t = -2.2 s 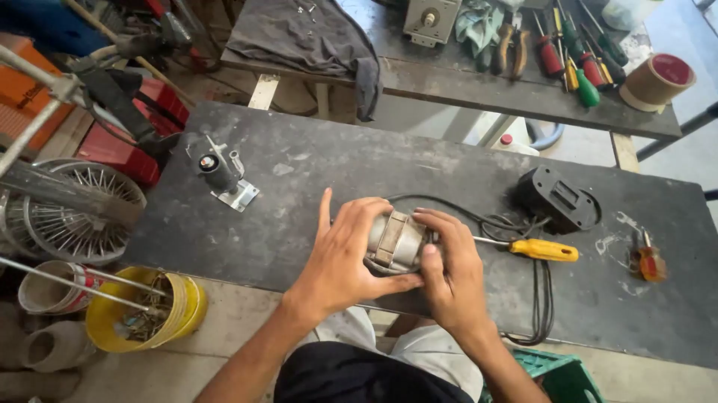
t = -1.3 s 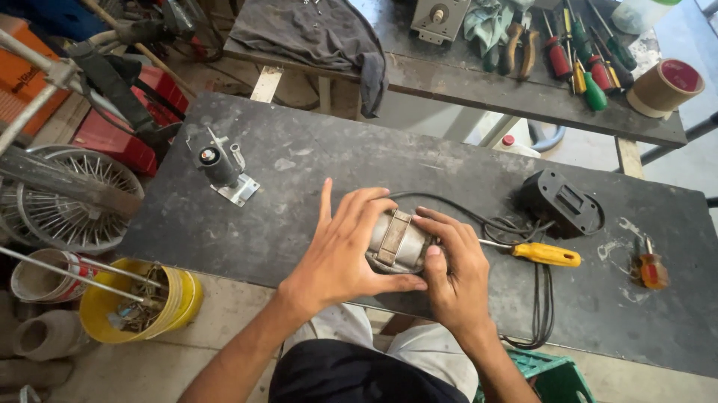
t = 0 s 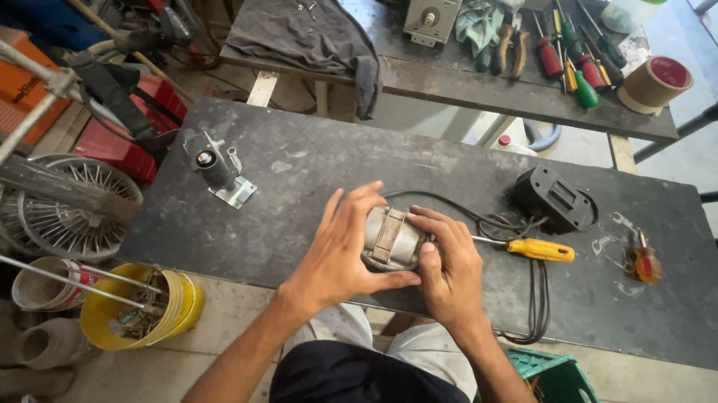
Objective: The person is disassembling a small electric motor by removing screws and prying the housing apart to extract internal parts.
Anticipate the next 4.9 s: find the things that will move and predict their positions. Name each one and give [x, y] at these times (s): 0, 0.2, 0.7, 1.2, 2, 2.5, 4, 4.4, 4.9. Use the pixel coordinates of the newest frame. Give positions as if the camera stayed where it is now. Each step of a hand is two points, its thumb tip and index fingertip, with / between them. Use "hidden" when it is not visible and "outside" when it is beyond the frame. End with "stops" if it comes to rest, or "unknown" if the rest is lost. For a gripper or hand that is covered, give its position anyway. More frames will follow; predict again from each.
long metal screw: hidden hidden hidden hidden hidden hidden hidden [427, 138] [412, 156]
left hand: [416, 286]/[386, 202] [417, 285]/[383, 182] [417, 284]/[394, 202] [417, 285]/[392, 209] [388, 204]/[391, 197] [352, 182]/[350, 189] [361, 194]/[356, 197] [383, 122]/[390, 113] [408, 142]/[409, 141]
right hand: [427, 242]/[409, 222] [428, 243]/[409, 222] [428, 244]/[409, 222] [429, 244]/[410, 223] [429, 245]/[416, 211] [422, 252]/[389, 201] [431, 226]/[440, 218] [432, 148]/[431, 136] [413, 162]/[428, 158]

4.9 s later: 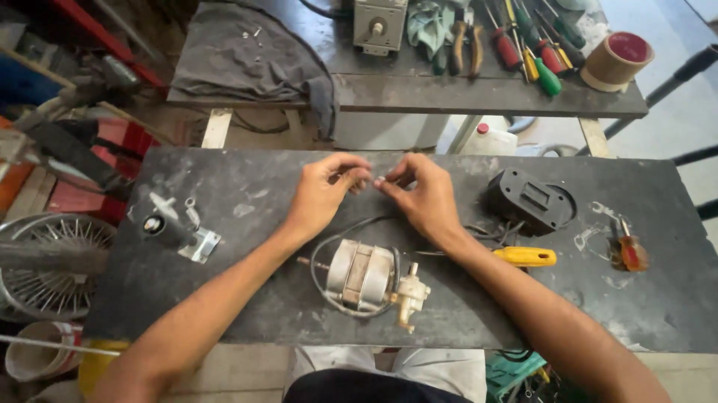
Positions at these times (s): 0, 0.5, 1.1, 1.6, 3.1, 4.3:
left hand: [366, 168]/[368, 165] [365, 169]/[370, 168] [364, 169]/[364, 165] [375, 184]/[369, 175] [381, 187]/[377, 169] [368, 172]/[366, 169]
right hand: [376, 185]/[391, 179] [377, 180]/[379, 173] [382, 178]/[374, 172] [377, 189]/[379, 180] stops

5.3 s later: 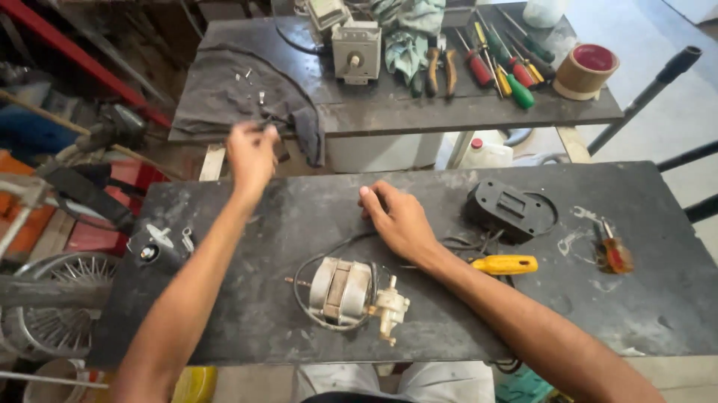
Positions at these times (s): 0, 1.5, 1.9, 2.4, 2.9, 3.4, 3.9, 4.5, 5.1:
small silver electric motor with pump head and cord: [344, 291] [359, 320] [353, 326] [356, 327] [359, 325] [358, 325] [358, 325] [363, 324] [364, 326]
long metal screw: [264, 123] [245, 111] stops
left hand: [274, 131]/[259, 129] [329, 329]/[308, 287] [320, 302]/[330, 299] [327, 309]/[336, 301] [324, 319]/[334, 297] [323, 321]/[339, 301] [324, 321]/[337, 303] [339, 296]/[341, 299] [339, 296]/[340, 298]
right hand: [362, 191]/[364, 205] [391, 317]/[401, 285] [379, 335]/[371, 303] [363, 334]/[359, 293] [370, 329]/[364, 294] [369, 331]/[365, 294] [367, 331]/[365, 294] [364, 369]/[367, 295] [365, 370]/[367, 298]

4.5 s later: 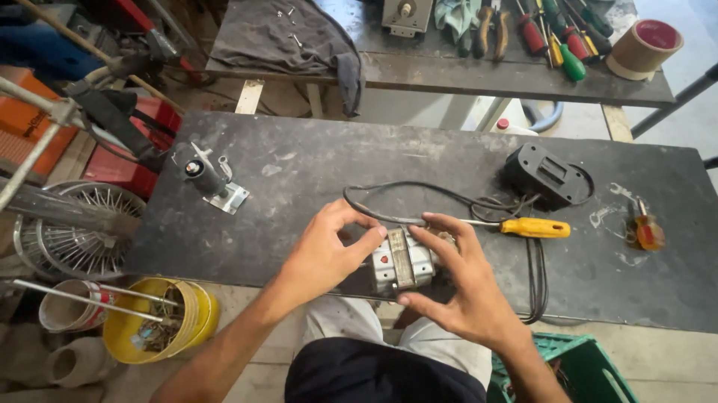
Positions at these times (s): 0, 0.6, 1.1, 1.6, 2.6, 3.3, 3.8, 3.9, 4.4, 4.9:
left hand: [383, 229]/[382, 235] [384, 228]/[382, 234] [379, 227]/[379, 230] [374, 224]/[375, 226] [389, 223]/[390, 226] [390, 225]/[388, 232] [385, 227]/[393, 226] [386, 225]/[390, 223] [386, 224]/[389, 231] [397, 294]/[389, 225]
right hand: [402, 299]/[413, 230] [401, 300]/[413, 233] [397, 296]/[401, 229] [397, 294]/[401, 229] [395, 295]/[422, 224] [398, 298]/[416, 232] [398, 297]/[416, 235] [397, 296]/[414, 232] [424, 333]/[429, 230] [534, 257]/[532, 214]

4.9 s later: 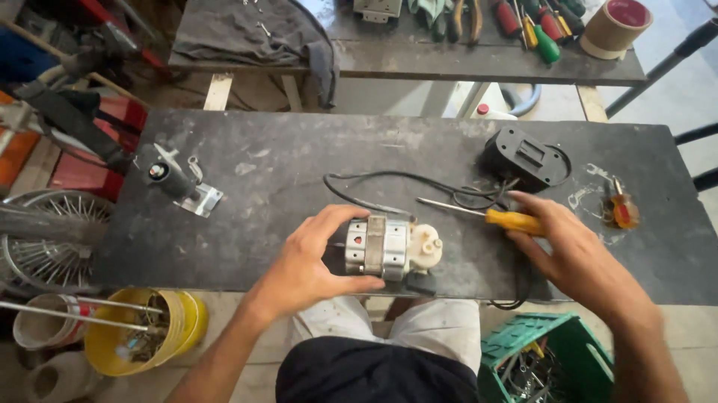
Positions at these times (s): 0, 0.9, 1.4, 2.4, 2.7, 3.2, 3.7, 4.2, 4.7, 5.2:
long yellow-handled screwdriver: [497, 217] [479, 267] [485, 253] [483, 256] [483, 257] [487, 249] [518, 234] [470, 205] stops
left hand: [378, 288]/[367, 218] [405, 262]/[374, 205] [402, 263]/[372, 208] [403, 264]/[370, 205] [403, 264]/[369, 206] [404, 265]/[372, 204] [405, 261]/[369, 205] [396, 274]/[364, 209] [389, 271]/[367, 210] [388, 270]/[365, 217]
right hand: [514, 241]/[511, 199] [489, 289]/[481, 259] [492, 266]/[480, 261] [496, 275]/[484, 237] [471, 292]/[482, 234] [484, 273]/[487, 226] [510, 255]/[525, 223] [457, 223]/[462, 211] [394, 246]/[389, 216] [392, 244]/[388, 220]

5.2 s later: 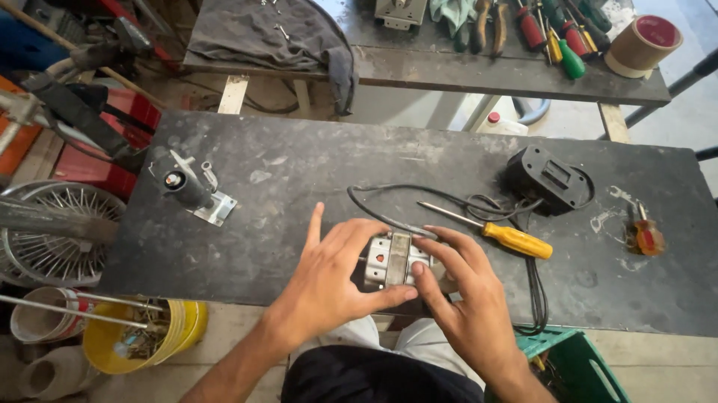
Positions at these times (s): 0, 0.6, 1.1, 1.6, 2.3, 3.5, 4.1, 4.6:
left hand: [414, 296]/[389, 238] [417, 301]/[386, 229] [393, 234]/[393, 239] [389, 237]/[394, 239] [386, 246]/[390, 233] [389, 236]/[383, 241] [379, 242]/[373, 242] [376, 252]/[378, 249]
right hand: [419, 269]/[415, 243] [421, 272]/[416, 245] [422, 276]/[417, 250] [423, 276]/[417, 248] [425, 276]/[419, 248] [424, 277]/[423, 244] [428, 244]/[421, 241] [370, 185]/[347, 160]

